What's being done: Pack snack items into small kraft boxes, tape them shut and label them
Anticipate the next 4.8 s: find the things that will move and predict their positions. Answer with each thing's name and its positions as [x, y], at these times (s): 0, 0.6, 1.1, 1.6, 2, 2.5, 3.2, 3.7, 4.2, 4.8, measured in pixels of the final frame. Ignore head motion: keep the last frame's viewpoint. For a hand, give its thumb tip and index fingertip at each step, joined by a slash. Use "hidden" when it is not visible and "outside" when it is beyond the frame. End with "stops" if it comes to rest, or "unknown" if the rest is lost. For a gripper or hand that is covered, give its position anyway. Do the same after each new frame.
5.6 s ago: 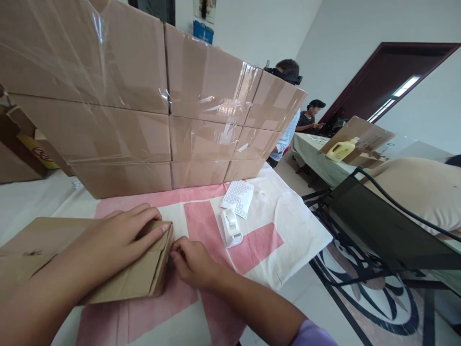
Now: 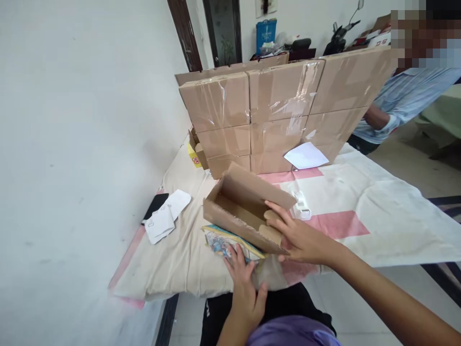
small kraft box: [246, 211] [241, 200] [239, 192] [239, 193] [236, 199] [231, 199] [246, 203] [248, 202] [246, 201] [235, 205]
blue and yellow snack packet: [230, 245] [240, 253] [246, 253] [218, 205] [246, 207] [231, 204] hidden hidden hidden hidden
white tape dispenser: [300, 205] [300, 205] [300, 205] [300, 205] [300, 205] [300, 205] [300, 205] [300, 205] [300, 205] [309, 208]
left hand: [259, 278]/[254, 254] [232, 253]/[235, 235] [228, 286]/[242, 249] [203, 206]/[210, 192] [235, 203]/[238, 206] [174, 212]/[184, 202] [221, 211]/[214, 196] [255, 211]/[250, 197] [256, 212]/[248, 198] [315, 216]/[308, 192]
right hand: [273, 261]/[264, 224] [268, 237]/[263, 211] [264, 221]/[271, 197] [261, 221]/[268, 198] [261, 221]/[266, 199] [265, 219]/[256, 202] [276, 193]/[270, 188] [272, 193]/[271, 194] [318, 190]/[311, 191] [310, 197]/[310, 207]

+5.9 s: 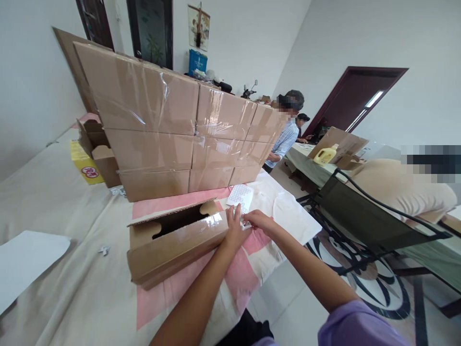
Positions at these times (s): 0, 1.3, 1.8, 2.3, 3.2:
strip of clear tape: hidden [248, 232] [246, 232] [262, 224] [255, 210]
left hand: [248, 226]/[240, 204] [248, 227]/[238, 205] [247, 227]/[239, 205] [255, 221]/[254, 217] [257, 207]/[268, 213]
right hand: [240, 218]/[246, 222] [245, 227]/[254, 235] [243, 229]/[250, 237] [264, 225]/[262, 232] [265, 207]/[252, 210]

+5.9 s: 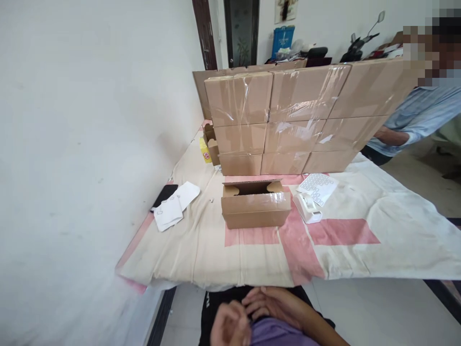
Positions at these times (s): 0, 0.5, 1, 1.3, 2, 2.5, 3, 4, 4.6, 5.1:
right hand: [263, 292]/[250, 302] [257, 292]/[248, 298] [298, 232]/[297, 216] [278, 187]/[271, 182] [278, 191]/[269, 190] [278, 191]/[270, 192] stops

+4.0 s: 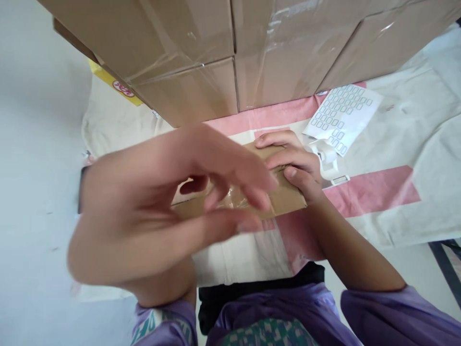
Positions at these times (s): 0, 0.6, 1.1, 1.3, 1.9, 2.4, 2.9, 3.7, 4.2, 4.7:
small kraft box: [241, 190] [244, 194] [242, 195] [242, 195] [242, 194] [239, 193] [231, 191] [227, 177] [215, 182] [215, 182]
sheet of label stickers: [344, 117] [344, 117] [344, 117] [344, 117] [344, 117] [344, 117] [344, 117] [344, 117] [344, 107] [355, 102]
right hand: [287, 170]/[263, 172] [289, 173]/[264, 172] [286, 172]/[264, 172] [288, 173]/[264, 173] [288, 173]/[265, 172] [290, 170]/[263, 172] [289, 171]/[265, 173] [323, 138]/[365, 107] [372, 112]/[371, 101] [389, 119]/outside

